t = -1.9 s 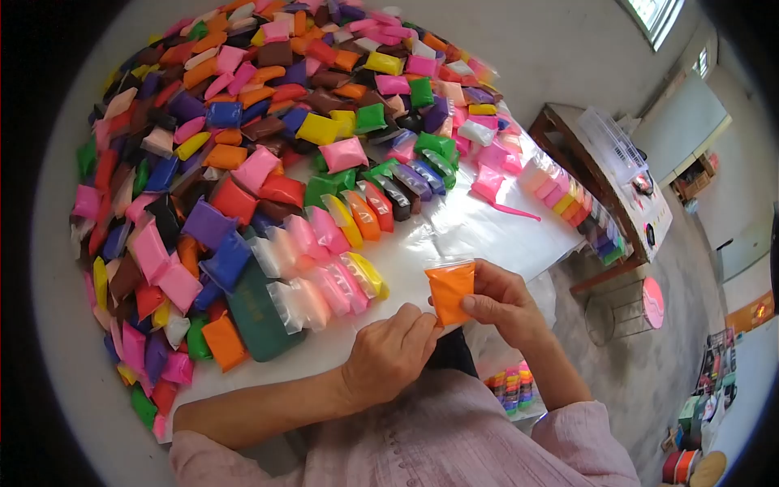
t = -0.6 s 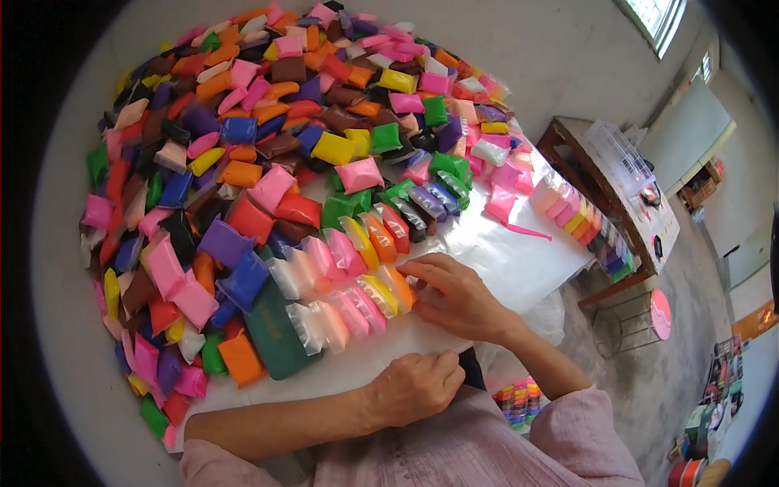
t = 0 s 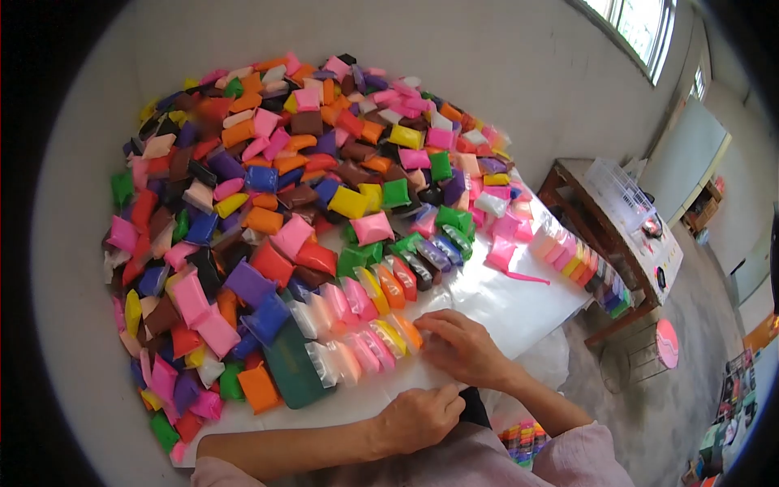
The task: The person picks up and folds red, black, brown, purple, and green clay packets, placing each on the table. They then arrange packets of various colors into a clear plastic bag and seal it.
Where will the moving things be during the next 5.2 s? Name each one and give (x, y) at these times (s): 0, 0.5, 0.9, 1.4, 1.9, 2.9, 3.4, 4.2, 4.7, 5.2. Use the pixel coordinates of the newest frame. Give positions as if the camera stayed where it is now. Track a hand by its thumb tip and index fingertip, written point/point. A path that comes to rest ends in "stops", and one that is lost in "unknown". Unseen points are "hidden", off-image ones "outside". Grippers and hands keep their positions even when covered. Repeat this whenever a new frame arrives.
red clay packet: (316, 258) (316, 258) (312, 248) (465, 335) (470, 358) (469, 361) (468, 361) (471, 366) (490, 382) (492, 344)
left hand: (452, 413)/(449, 410) (450, 413)/(448, 410) (449, 417)/(450, 411) (452, 399)/(447, 395) (451, 384)/(445, 378) (448, 382)/(447, 379) (450, 388)/(451, 384) (445, 394)/(454, 388) (456, 413)/(459, 414) (448, 394)/(451, 388)
right hand: (428, 351)/(418, 323) (359, 243)/(352, 227) (322, 264)/(320, 244) (479, 340)/(458, 320) (478, 369)/(475, 334) (477, 387)/(482, 383) (479, 383)/(488, 382) (471, 391)/(483, 380) (472, 402)/(480, 369) (493, 365)/(478, 332)

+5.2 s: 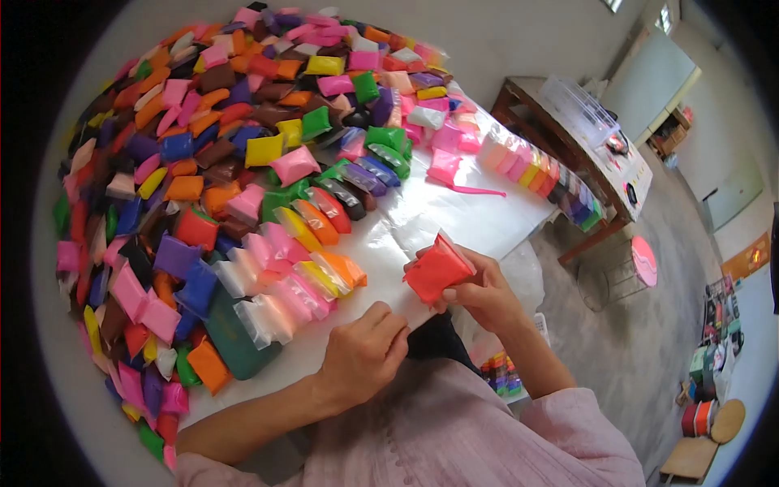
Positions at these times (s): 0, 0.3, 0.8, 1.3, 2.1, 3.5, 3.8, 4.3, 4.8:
red clay packet: (438, 269) (416, 252) (418, 258) (420, 305) (419, 318) (407, 303) (406, 301) (397, 305) (425, 288)
left hand: (401, 335)/(402, 328) (403, 338)/(400, 331) (403, 337)/(398, 328) (410, 329)/(397, 305) (404, 333)/(399, 328) (402, 316)/(402, 314) (393, 310)/(401, 314) (400, 307)/(405, 328) (400, 319)/(391, 305)
right hand: (444, 295)/(422, 258) (430, 273)/(396, 240) (439, 274)/(393, 244) (421, 313)/(411, 295) (419, 330)/(414, 296) (414, 317)/(414, 315) (405, 336)/(411, 327) (419, 336)/(425, 332) (434, 316)/(445, 322)

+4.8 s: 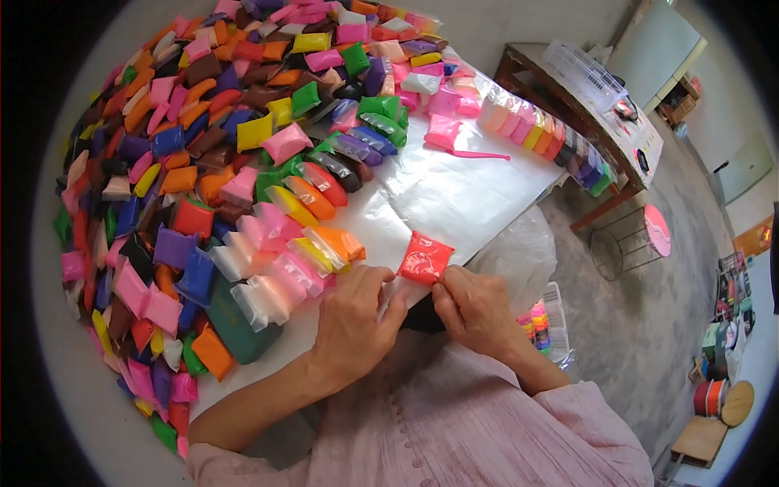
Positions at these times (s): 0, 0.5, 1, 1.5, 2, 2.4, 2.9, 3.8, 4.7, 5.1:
red clay packet: (425, 258) (415, 264) (432, 278) (415, 240) (350, 232) (343, 232) (345, 233) stops
left hand: (400, 292)/(389, 278) (397, 293)/(394, 290) (399, 313)/(403, 303) (392, 299)/(391, 285) (398, 306)/(403, 292) (400, 309)/(405, 294) (394, 299)/(396, 285) (405, 315)/(403, 302) (411, 320)/(414, 303) (410, 321)/(409, 310)
right hand: (436, 287)/(448, 293) (431, 293)/(445, 296) (460, 306)/(449, 286) (424, 277)/(395, 214) (380, 244)/(344, 206) (372, 249)/(341, 210) (371, 250)/(343, 212) (380, 254)/(356, 216) (390, 135)/(371, 110) (338, 113)/(316, 95)

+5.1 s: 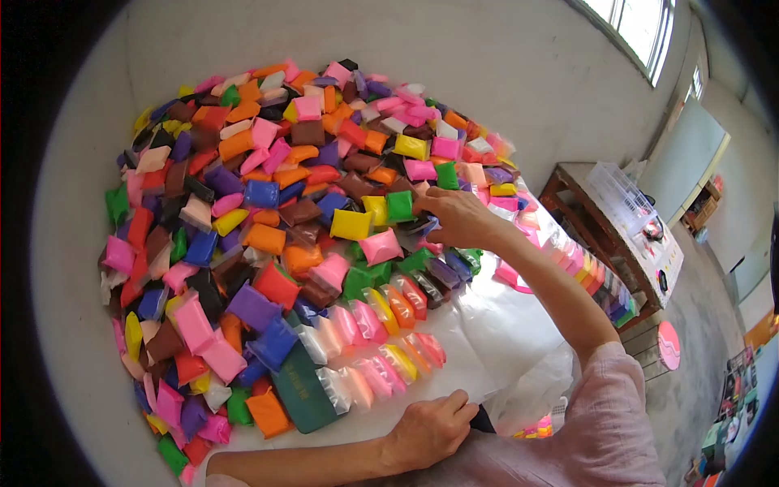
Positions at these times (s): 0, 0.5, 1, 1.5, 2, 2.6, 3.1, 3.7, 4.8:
black clay packet: hidden (480, 255) (476, 374) (479, 378) (478, 378) (475, 379) (493, 366) (450, 337) (450, 337)
left hand: (465, 423)/(467, 415) (463, 407)/(466, 381) (455, 396)/(457, 381) (457, 398)/(458, 394) (457, 400)/(456, 401) (453, 404)/(454, 401) (469, 418)/(475, 411) (461, 416)/(463, 406) (459, 418)/(463, 408)
right hand: (433, 233)/(417, 210) (496, 255)/(506, 261) (483, 359)/(488, 365) (486, 407)/(506, 398) (488, 401)/(500, 400) (485, 395)/(501, 356) (480, 380)/(503, 324) (462, 358)/(448, 316) (402, 192)/(412, 187)

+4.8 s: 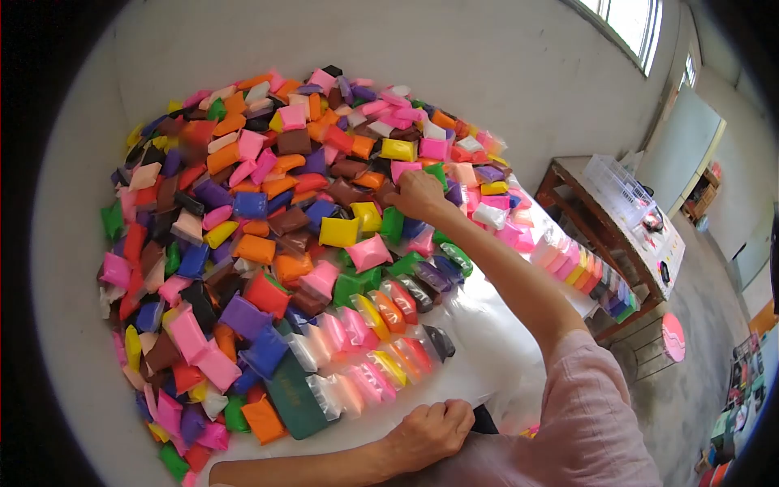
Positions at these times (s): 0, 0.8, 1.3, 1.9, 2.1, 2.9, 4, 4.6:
brown clay packet: (387, 195) (481, 383) (473, 383) (469, 379) (468, 378) (466, 366) (448, 330) (442, 329)
left hand: (453, 422)/(457, 412) (453, 406)/(452, 382) (444, 398)/(447, 392) (445, 401)/(449, 394) (450, 401)/(450, 395) (446, 403)/(447, 401) (457, 419)/(455, 414) (454, 424)/(457, 415)
right hand: (390, 196)/(400, 190) (482, 377)/(466, 369) (465, 378)/(465, 354) (475, 402)/(485, 399) (478, 400)/(491, 402) (457, 420)/(461, 382) (470, 344)/(449, 300) (461, 348)/(451, 315)

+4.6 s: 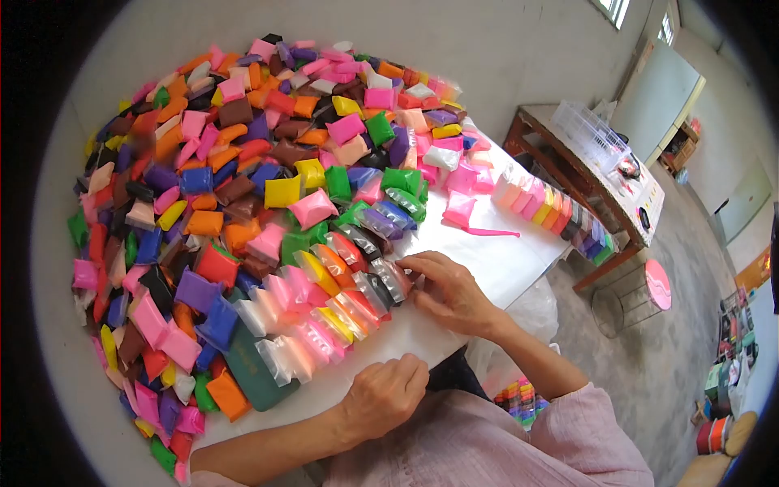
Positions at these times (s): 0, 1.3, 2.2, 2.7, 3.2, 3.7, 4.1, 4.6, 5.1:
purple clay packet: (398, 146) (466, 243) (457, 306) (469, 314) (462, 280) (411, 268) stops
left hand: (417, 382)/(419, 372) (414, 373)/(415, 357) (437, 330)/(432, 328) (446, 345)/(445, 347) (451, 351)/(455, 339) (442, 354)/(442, 347) (444, 351)/(441, 348) (444, 354)/(441, 348) (445, 356)/(447, 340)
right hand: (416, 298)/(401, 262) (468, 225)/(469, 219) (465, 334)/(479, 330) (472, 344)/(488, 329) (460, 297)/(459, 267) (434, 283)/(408, 249) (432, 284)/(409, 251) (443, 184)/(435, 173) (399, 115)/(402, 115)

